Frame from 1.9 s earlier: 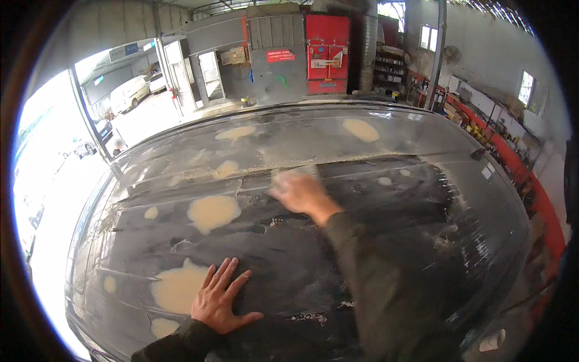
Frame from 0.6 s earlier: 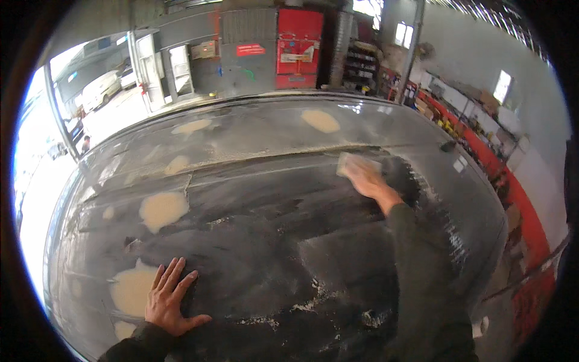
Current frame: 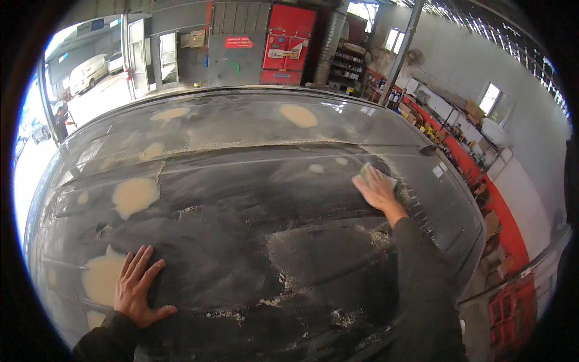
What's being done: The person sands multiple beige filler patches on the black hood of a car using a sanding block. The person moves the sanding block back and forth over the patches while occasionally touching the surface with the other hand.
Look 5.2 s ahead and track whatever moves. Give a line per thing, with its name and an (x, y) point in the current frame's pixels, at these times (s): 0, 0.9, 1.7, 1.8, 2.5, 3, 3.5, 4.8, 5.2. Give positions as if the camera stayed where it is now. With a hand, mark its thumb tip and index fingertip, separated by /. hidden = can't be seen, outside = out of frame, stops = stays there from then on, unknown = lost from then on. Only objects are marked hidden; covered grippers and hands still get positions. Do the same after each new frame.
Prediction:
sanding block with grey sandpaper: (377, 180) (357, 188) (223, 219) (247, 212) (272, 239) (223, 287) (222, 294) (290, 272) (269, 271)
left hand: (176, 313)/(158, 263) (174, 310)/(158, 262) (171, 302)/(156, 257) (169, 303)/(153, 258) (171, 299)/(156, 254) (175, 294)/(160, 249) (171, 290)/(158, 248) outside/(126, 360) outside/(129, 357)
right hand: (352, 186)/(362, 169) (325, 203)/(336, 178) (203, 238)/(217, 204) (216, 232)/(230, 200) (237, 273)/(251, 224) (199, 333)/(197, 278) (202, 336)/(200, 286) (266, 287)/(270, 269) (241, 286)/(245, 254)

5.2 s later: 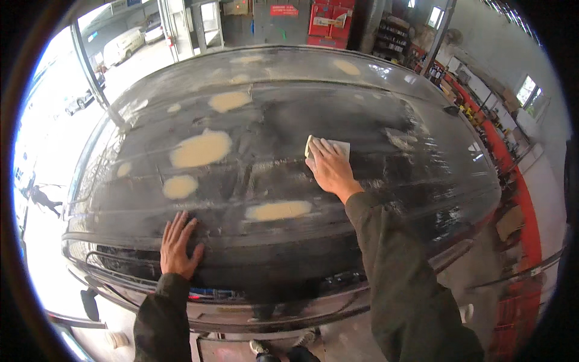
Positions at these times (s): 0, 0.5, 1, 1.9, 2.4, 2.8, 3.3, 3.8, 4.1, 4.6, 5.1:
sanding block with grey sandpaper: (327, 151) (335, 155) (342, 147) (331, 157) (324, 155) (330, 154) (338, 149) (344, 159) (312, 160) (345, 148) (358, 148)
right hand: (306, 160)/(312, 138) (317, 166)/(321, 146) (322, 153)/(327, 138) (299, 161)/(316, 146) (290, 168)/(313, 139) (302, 168)/(318, 138) (308, 161)/(325, 136) (321, 170)/(332, 144) (286, 179)/(298, 146) (332, 153)/(330, 139) (339, 146)/(343, 132)

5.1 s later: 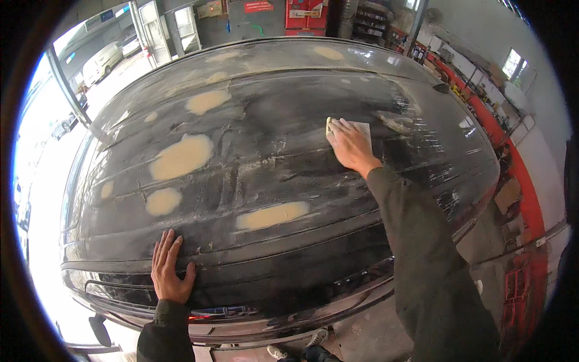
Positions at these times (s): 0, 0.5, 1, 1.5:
sanding block with grey sandpaper: (348, 136) (329, 143) (330, 149) (318, 135)
right hand: (327, 136)/(329, 121) (298, 158)/(309, 127) (300, 171)/(312, 133) (278, 155)/(301, 128)

